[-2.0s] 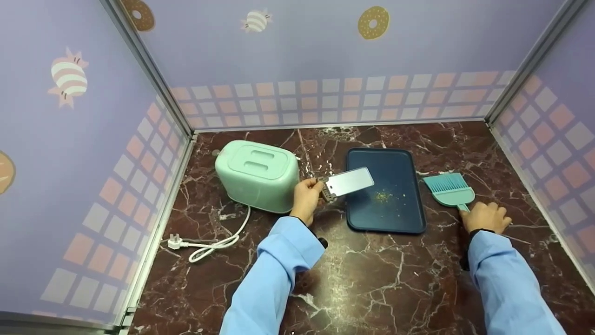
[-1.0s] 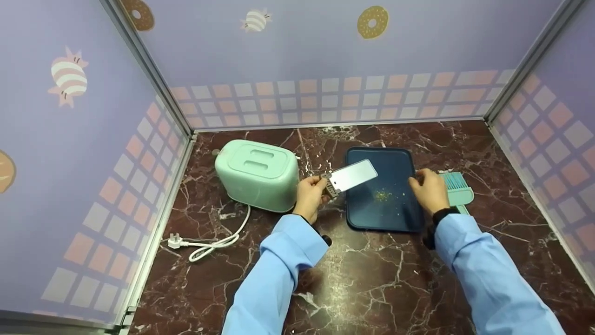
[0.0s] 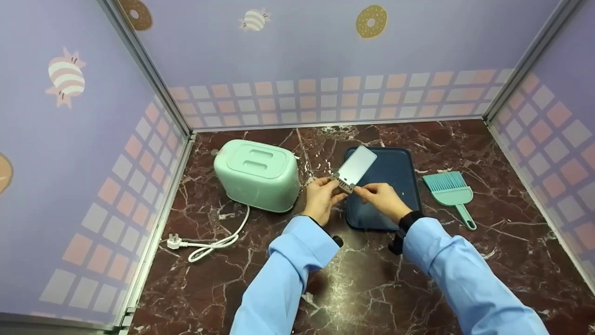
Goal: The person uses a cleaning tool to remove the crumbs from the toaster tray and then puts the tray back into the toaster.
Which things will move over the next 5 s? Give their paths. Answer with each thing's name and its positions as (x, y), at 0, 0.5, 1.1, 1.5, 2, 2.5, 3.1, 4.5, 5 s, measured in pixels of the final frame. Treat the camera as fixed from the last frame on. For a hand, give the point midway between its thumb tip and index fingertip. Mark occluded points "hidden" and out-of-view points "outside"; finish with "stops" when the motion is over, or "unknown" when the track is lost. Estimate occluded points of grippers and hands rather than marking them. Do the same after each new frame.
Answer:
metal toaster crumb tray: (355, 168) (359, 167) (355, 163) (349, 162) (344, 166) (342, 171) (347, 172) (330, 192) (323, 200)
left hand: (336, 176) (340, 179) (338, 180) (347, 186) (353, 190) (358, 193) (338, 179) (284, 151) (284, 151)
right hand: (351, 187) (351, 189) (355, 184) (360, 174) (361, 173) (362, 173) (371, 169) (353, 186) (345, 195)

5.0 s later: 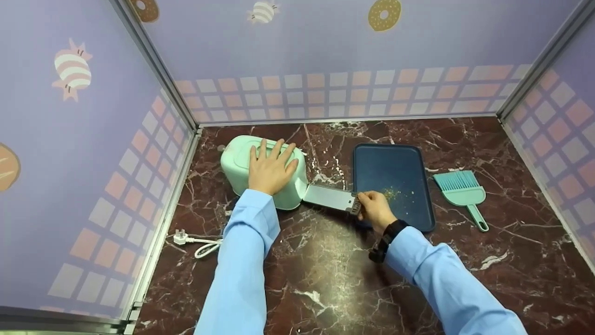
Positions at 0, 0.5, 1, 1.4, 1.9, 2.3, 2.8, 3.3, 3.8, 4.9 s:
metal toaster crumb tray: (331, 198) (327, 200) (326, 199) (325, 199) (322, 199) (320, 199) (314, 198) (311, 197) stops
right hand: (354, 193) (347, 195) (345, 193) (345, 192) (342, 192) (340, 192) (331, 195) (327, 197) (318, 196) (308, 197)

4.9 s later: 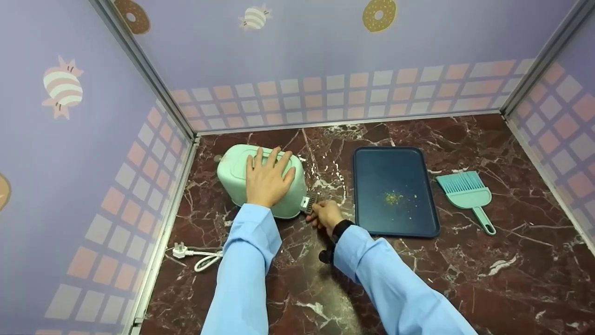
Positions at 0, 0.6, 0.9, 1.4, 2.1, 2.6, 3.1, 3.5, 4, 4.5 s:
right hand: (307, 204) (304, 204) (304, 203) (304, 203) (312, 192) (308, 196) (307, 197) (304, 199) (302, 201) (301, 205)

